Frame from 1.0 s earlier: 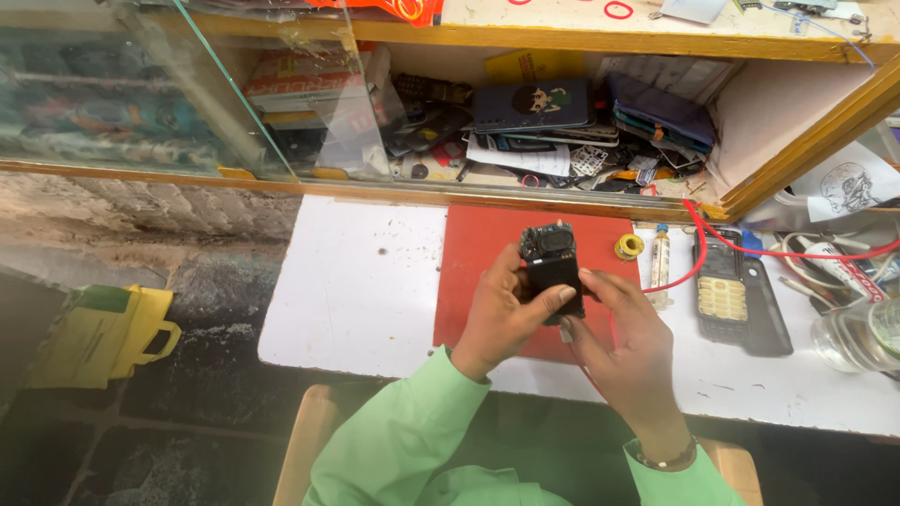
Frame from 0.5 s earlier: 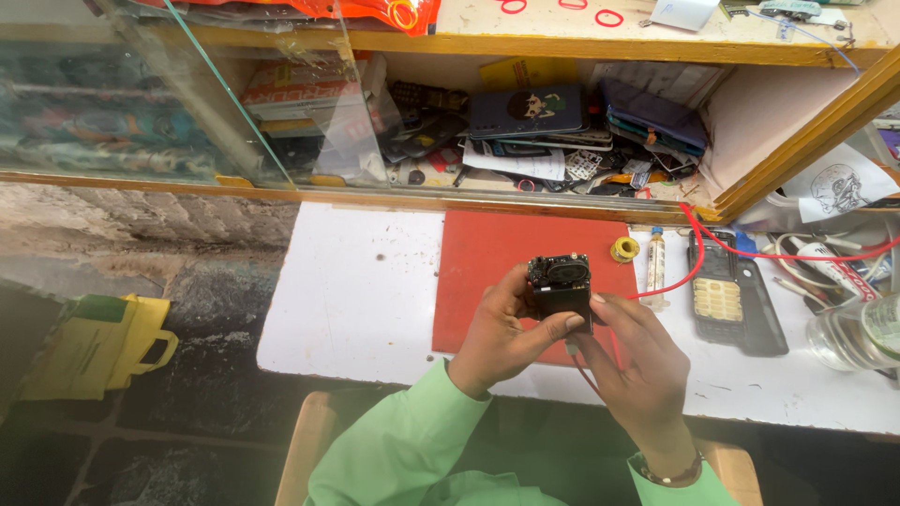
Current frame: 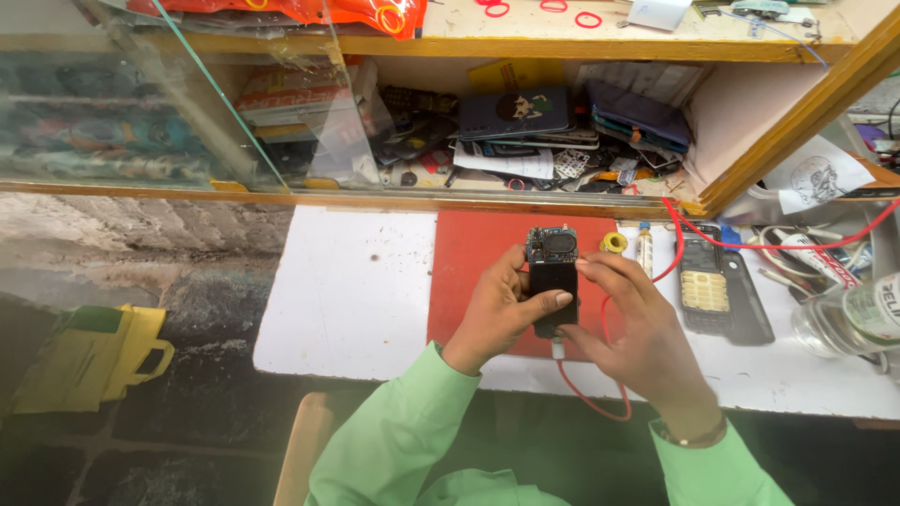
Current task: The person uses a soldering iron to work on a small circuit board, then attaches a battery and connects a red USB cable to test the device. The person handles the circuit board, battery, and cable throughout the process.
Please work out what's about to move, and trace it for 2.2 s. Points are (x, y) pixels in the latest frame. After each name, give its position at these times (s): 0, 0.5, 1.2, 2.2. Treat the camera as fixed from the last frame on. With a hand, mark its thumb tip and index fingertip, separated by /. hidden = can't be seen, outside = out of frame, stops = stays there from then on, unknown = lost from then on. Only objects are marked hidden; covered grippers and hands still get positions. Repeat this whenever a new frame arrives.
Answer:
phone circuit board with black screen: (553, 281) (563, 297) (575, 300) (652, 326)
red USB cable: (619, 416) (620, 432) (616, 454) (615, 486)
left hand: (564, 295)/(557, 257) (573, 312)/(573, 270) (542, 278)/(582, 275) (647, 348)/(662, 337)
right hand: (565, 331)/(584, 264) (568, 351)/(592, 272) (579, 355)/(602, 273) (643, 311)/(633, 271)

